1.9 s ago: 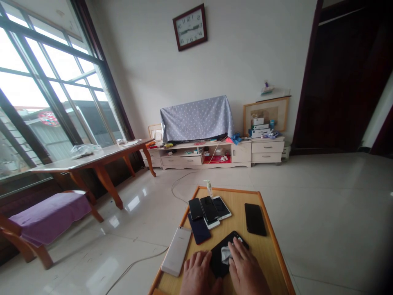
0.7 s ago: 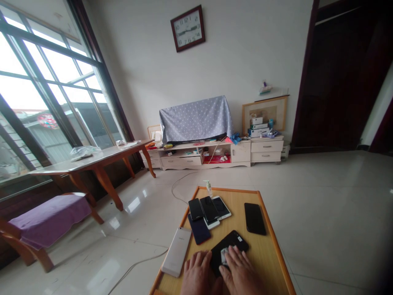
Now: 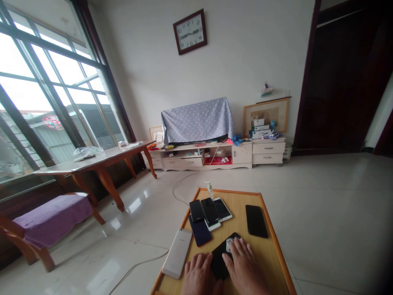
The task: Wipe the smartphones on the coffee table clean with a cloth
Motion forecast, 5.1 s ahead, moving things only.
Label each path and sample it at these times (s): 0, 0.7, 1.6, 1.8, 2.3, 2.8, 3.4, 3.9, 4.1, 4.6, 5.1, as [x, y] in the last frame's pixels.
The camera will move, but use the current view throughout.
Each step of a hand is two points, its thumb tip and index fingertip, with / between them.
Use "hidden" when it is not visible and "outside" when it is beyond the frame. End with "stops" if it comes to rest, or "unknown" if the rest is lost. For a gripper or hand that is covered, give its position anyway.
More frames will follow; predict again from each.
small light grey cloth: [230, 245] [214, 250] [214, 254] [214, 252] [216, 257] [220, 260] [234, 258] [226, 268] [233, 255] [230, 250] [228, 246]
left hand: [220, 285]/[213, 255] [218, 277]/[215, 255] [215, 280]/[209, 250] [216, 282]/[208, 249] [215, 283]/[208, 250] [217, 282]/[212, 255] [220, 285]/[213, 256] [218, 284]/[213, 257] [219, 284]/[213, 257] [218, 285]/[213, 257] [218, 288]/[213, 257]
right hand: [223, 256]/[229, 242] [210, 263]/[209, 250] [211, 265]/[208, 250] [213, 261]/[210, 248] [215, 267]/[212, 254] [219, 275]/[217, 259] [231, 274]/[231, 256] [224, 283]/[225, 264] [226, 271]/[230, 254] [224, 263]/[228, 247] [224, 256]/[226, 242]

